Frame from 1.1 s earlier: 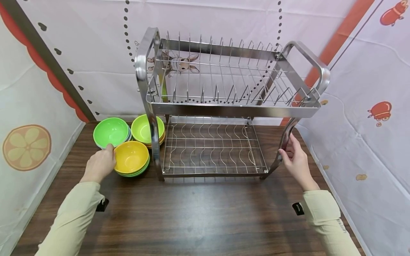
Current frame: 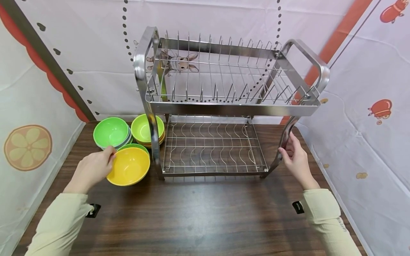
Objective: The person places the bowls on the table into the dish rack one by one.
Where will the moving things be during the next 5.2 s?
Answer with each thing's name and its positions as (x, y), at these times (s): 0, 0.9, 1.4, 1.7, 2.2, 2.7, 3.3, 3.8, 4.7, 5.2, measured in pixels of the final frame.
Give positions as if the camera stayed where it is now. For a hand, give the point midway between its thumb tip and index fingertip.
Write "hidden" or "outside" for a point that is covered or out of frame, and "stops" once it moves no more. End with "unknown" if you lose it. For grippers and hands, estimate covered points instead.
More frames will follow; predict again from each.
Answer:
yellow plastic bowl: (128, 167) (141, 184) (158, 187) (167, 185) (187, 182) (195, 177) (198, 173) (198, 173) (197, 172) (197, 167)
left hand: (110, 156) (130, 169) (144, 173) (152, 172) (168, 169) (175, 166) (178, 163) (178, 163) (179, 163) (161, 147)
right hand: (283, 141) (283, 140) (283, 141) (283, 140) (283, 140) (283, 140) (221, 171) (205, 186) (205, 187) (203, 183)

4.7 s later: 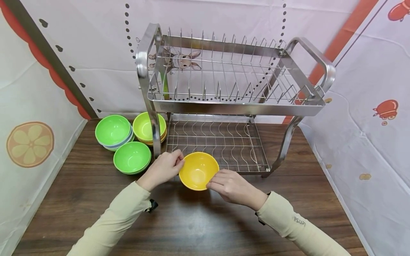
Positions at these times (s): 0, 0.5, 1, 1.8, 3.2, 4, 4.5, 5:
yellow plastic bowl: (199, 171) (198, 167) (191, 155) (187, 137) (187, 126) stops
left hand: (181, 162) (163, 145) (151, 138) stops
right hand: (206, 187) (205, 182) (200, 163) (197, 139) (194, 128) (194, 126) (191, 127) (188, 129)

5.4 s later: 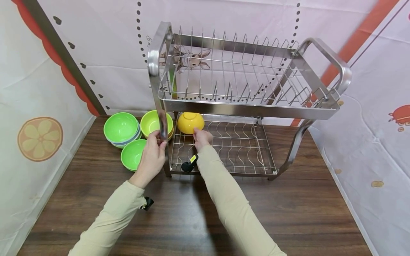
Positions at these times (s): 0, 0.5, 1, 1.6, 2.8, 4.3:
right hand: (192, 129) (193, 130) (193, 129) (198, 132) (284, 150) (295, 148)

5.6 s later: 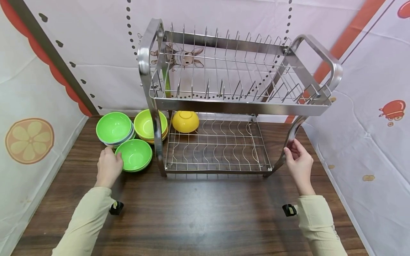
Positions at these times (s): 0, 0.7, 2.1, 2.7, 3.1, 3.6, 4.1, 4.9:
green plastic bowl: (134, 155) (133, 155) (126, 167) (144, 182) (161, 188) (180, 189) (191, 186) (199, 183)
left hand: (111, 149) (111, 155) (108, 159) (129, 170) (147, 176) (162, 178) (172, 177) (179, 175)
right hand: (289, 144) (289, 145) (288, 144) (289, 144) (289, 144) (288, 144) (288, 144) (219, 187)

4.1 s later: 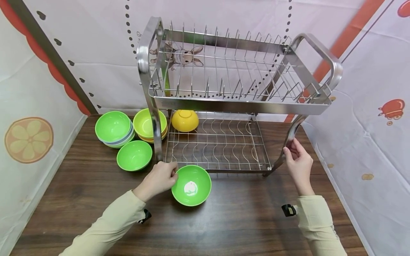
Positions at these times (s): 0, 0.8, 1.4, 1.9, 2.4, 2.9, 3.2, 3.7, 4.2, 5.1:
green plastic bowl: (191, 186) (198, 183) (199, 183) (199, 182) (199, 180) (201, 178) (202, 177) (204, 171) (204, 159) (211, 139)
left hand: (171, 176) (179, 174) (180, 174) (180, 173) (182, 169) (154, 137) (150, 136) (153, 137) stops
right hand: (288, 143) (219, 187) (204, 202) (206, 201) (206, 199) (209, 198) (208, 197) (207, 186) (214, 167) (221, 142)

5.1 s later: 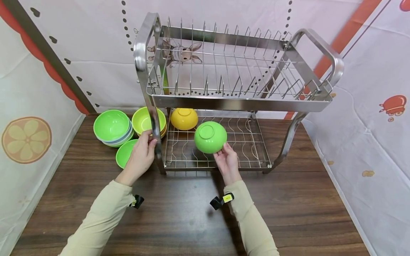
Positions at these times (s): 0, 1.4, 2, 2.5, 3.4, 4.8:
green plastic bowl: (210, 137) (211, 123) (211, 118) stops
right hand: (221, 140) (218, 128) (218, 119) (219, 122) (214, 122) (218, 125)

